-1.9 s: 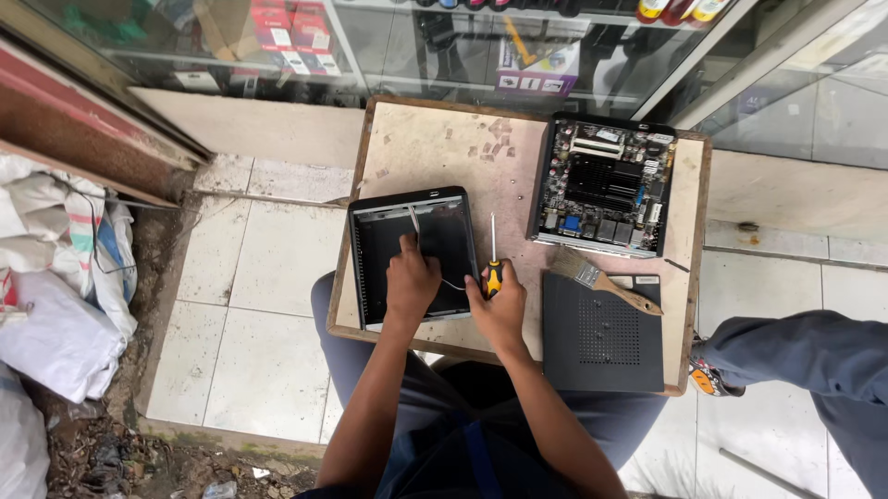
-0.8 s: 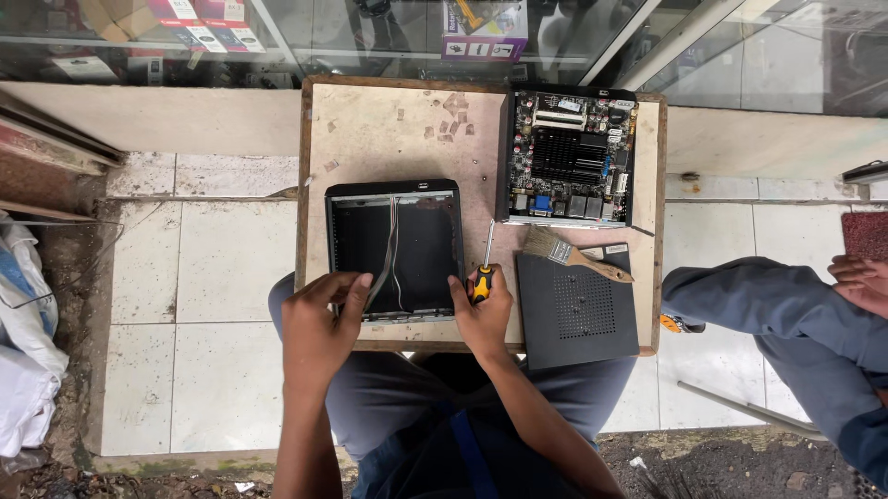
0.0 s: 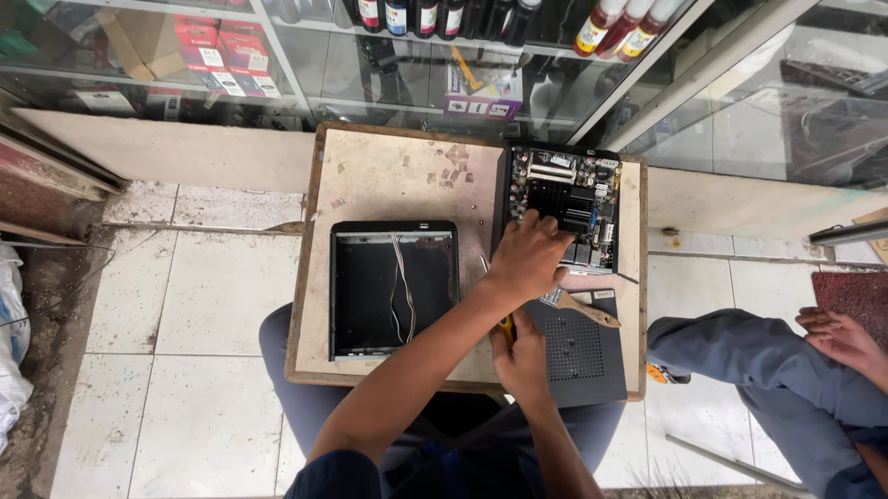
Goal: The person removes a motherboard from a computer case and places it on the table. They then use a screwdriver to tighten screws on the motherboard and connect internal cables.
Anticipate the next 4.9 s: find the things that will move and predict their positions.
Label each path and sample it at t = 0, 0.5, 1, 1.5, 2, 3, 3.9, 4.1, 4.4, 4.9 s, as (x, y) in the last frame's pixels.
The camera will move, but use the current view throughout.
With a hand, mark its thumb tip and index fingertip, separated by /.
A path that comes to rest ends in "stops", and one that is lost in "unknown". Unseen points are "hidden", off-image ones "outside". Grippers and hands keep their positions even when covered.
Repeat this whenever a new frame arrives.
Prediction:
motherboard with black heatsink: (563, 208) (568, 205) (488, 207) (346, 254) (258, 227) (398, 296) (384, 307) (409, 333) (402, 307) (399, 310)
yellow and black screwdriver: (501, 313) (495, 323) (493, 310) (471, 302) (469, 305) stops
bundle of white internal cables: (402, 288) (402, 288) (402, 288) (402, 288) (402, 288) (468, 215) (451, 213) (444, 219) (427, 214) (438, 203)
left hand: (564, 269)/(564, 241) (578, 253)/(579, 228) (490, 299)/(488, 263) (364, 331)/(359, 312) (300, 316)/(286, 285) (327, 323)/(355, 321) (368, 375)/(368, 342) (400, 389)/(406, 358) (413, 367)/(410, 330) (398, 369)/(404, 342)
right hand: (503, 323)/(511, 291) (497, 331)/(498, 310) (496, 319)/(500, 293) (468, 313)/(471, 284) (422, 292)/(400, 282) (458, 208)/(447, 237) (445, 184)/(437, 216) (438, 186)/(439, 219) (413, 210)/(403, 205) (423, 194)/(414, 217)

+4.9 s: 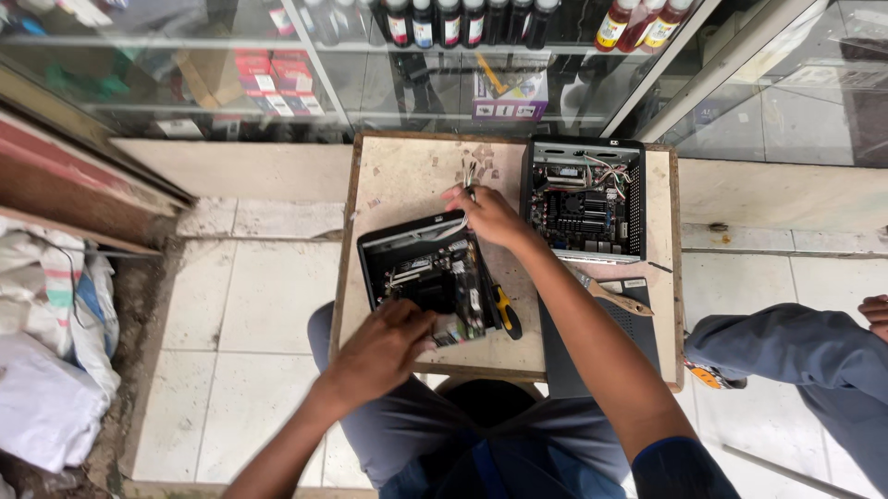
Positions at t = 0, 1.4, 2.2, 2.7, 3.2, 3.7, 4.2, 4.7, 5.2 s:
shallow black computer case: (422, 277) (422, 277) (422, 277) (422, 277) (420, 294) stops
bundle of white internal cables: (468, 194) (456, 220) (452, 217) (454, 217) (459, 214) (460, 213) (460, 215) (447, 231) (411, 223)
left hand: (432, 344)/(438, 322) (448, 374)/(441, 322) (421, 312)/(423, 274) (426, 318)/(428, 282) (428, 317)/(429, 284) (440, 332)/(431, 283) (437, 319)/(429, 283) (468, 266)/(448, 206) (430, 235)/(420, 243)
right hand: (454, 186)/(446, 210) (461, 210)/(460, 215) (464, 202)/(451, 210) (460, 202)/(451, 212) (461, 201)/(451, 213) (461, 201)/(450, 213) (457, 202)/(449, 214) (435, 213)/(437, 222) (425, 316)/(419, 286)

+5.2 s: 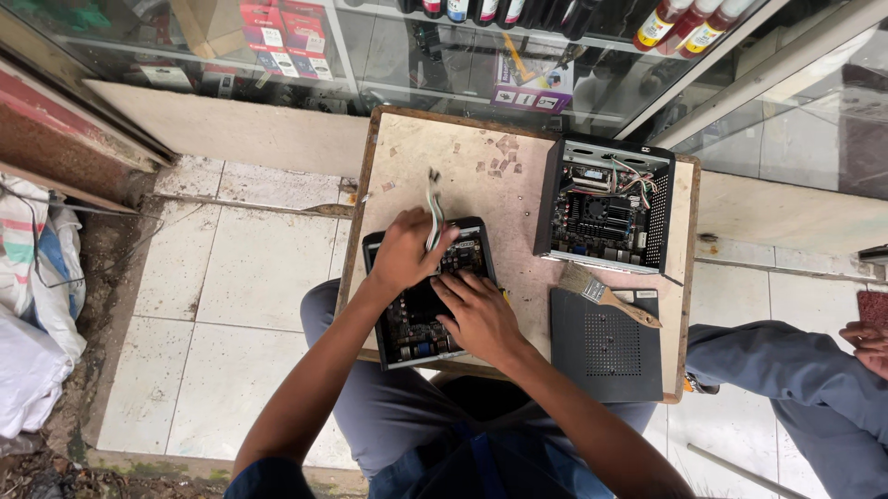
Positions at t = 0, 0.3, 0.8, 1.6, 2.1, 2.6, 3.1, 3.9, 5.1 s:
bundle of white internal cables: (436, 216) (401, 233) (411, 242) (412, 270) stops
left hand: (455, 230)/(441, 238) (436, 242)/(439, 260) (448, 261)/(436, 264) (463, 368)/(443, 284) (452, 367)/(444, 289) (452, 366)/(444, 289) (451, 365)/(443, 289) (464, 371)/(449, 284) (520, 315)/(532, 314)
right hand: (438, 313)/(434, 281) (439, 317)/(431, 292) (446, 319)/(438, 295) (465, 363)/(449, 313) (524, 221)/(523, 204) (535, 219)/(531, 223) (524, 217)/(522, 218) (521, 270)/(520, 266) (520, 313)/(516, 312)

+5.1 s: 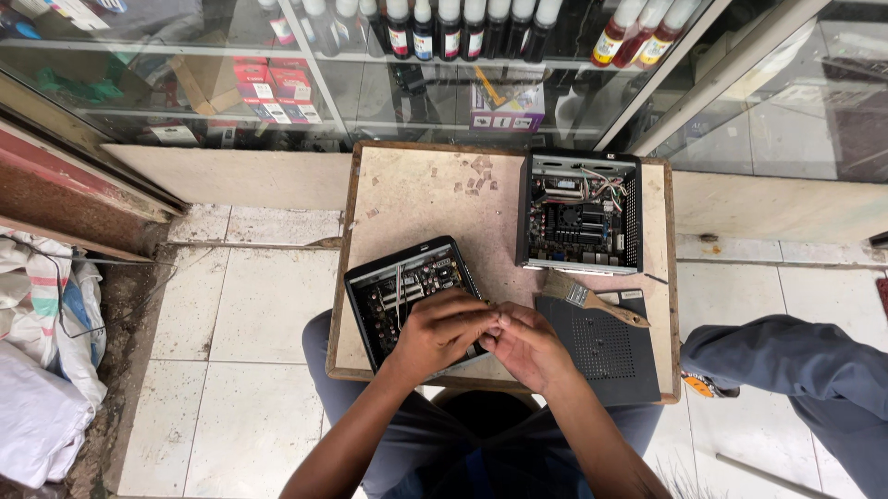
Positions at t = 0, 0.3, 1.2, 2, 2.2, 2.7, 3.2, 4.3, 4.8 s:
yellow and black screwdriver: (494, 314) (496, 314) (512, 312) (508, 333) (502, 336) (498, 337) (498, 340) (515, 340) (519, 339)
left hand: (490, 318)/(500, 316) (458, 277)/(460, 272) (435, 268)/(432, 259) (450, 298)/(451, 288) (447, 300)/(449, 293) (451, 296)/(455, 288) (448, 299)/(449, 291) (451, 313)/(452, 303) (448, 314)/(450, 307)
right hand: (498, 319)/(496, 319) (497, 304)/(501, 286) (518, 329)/(518, 307) (510, 348)/(509, 325) (508, 351)/(504, 329) (502, 353)/(501, 330) (508, 350)/(500, 333) (525, 354)/(526, 335) (529, 356)/(533, 336)

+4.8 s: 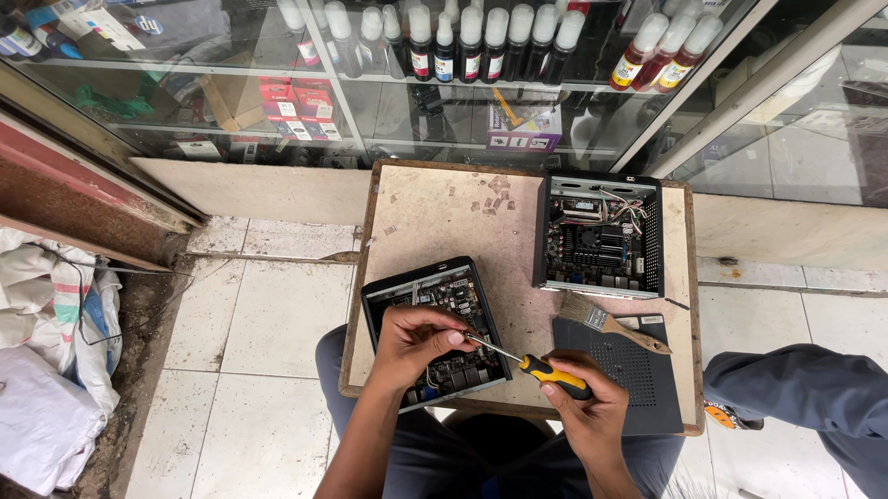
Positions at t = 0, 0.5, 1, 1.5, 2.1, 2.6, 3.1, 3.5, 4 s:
yellow and black screwdriver: (534, 366) (537, 366) (533, 373) (519, 348) (526, 340) (552, 318) (516, 314) (495, 311) (480, 305)
tiny metal screw: (465, 334) (470, 335) (469, 329) (468, 324) (483, 308) (495, 283) (460, 284) (454, 284) (452, 288)
left hand: (462, 338)/(464, 331) (467, 341)/(468, 329) (467, 327)/(469, 323) (467, 325)/(464, 318) (492, 333)/(482, 307) (453, 401)/(447, 327) (457, 401)/(450, 329) (464, 400)/(451, 327) (466, 401)/(452, 327)
right hand: (544, 384)/(548, 364) (543, 387)/(552, 367) (536, 391)/(547, 383) (549, 366)/(549, 349) (548, 355)/(543, 341) (581, 333)/(587, 327) (534, 329)/(548, 321) (508, 325)/(522, 319) (488, 314)/(496, 306)

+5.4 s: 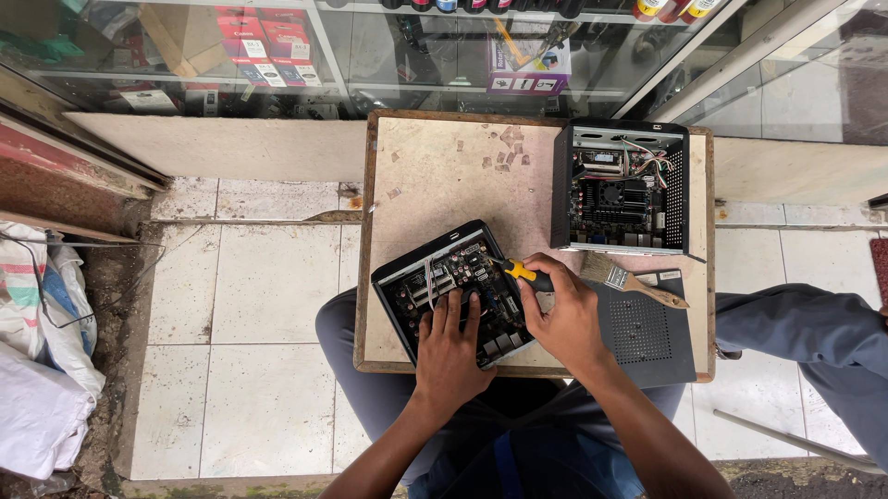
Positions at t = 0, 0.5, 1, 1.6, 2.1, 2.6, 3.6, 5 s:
yellow and black screwdriver: (516, 269) (519, 271) (532, 282) (541, 291) (545, 299) (552, 301) (553, 305) (543, 281)
left hand: (491, 367)/(475, 296) (494, 367)/(476, 296) (493, 307)/(465, 255) (472, 269)/(475, 258) (475, 274)/(490, 251) (481, 277)/(500, 257) (479, 278)/(500, 249) (477, 259)/(487, 231)
right hand: (521, 278)/(528, 268) (525, 281)/(531, 273) (543, 292)/(554, 285) (559, 303)/(571, 292) (564, 311)/(575, 298) (572, 314)/(582, 301) (572, 319)/(582, 308) (544, 290)/(556, 279)

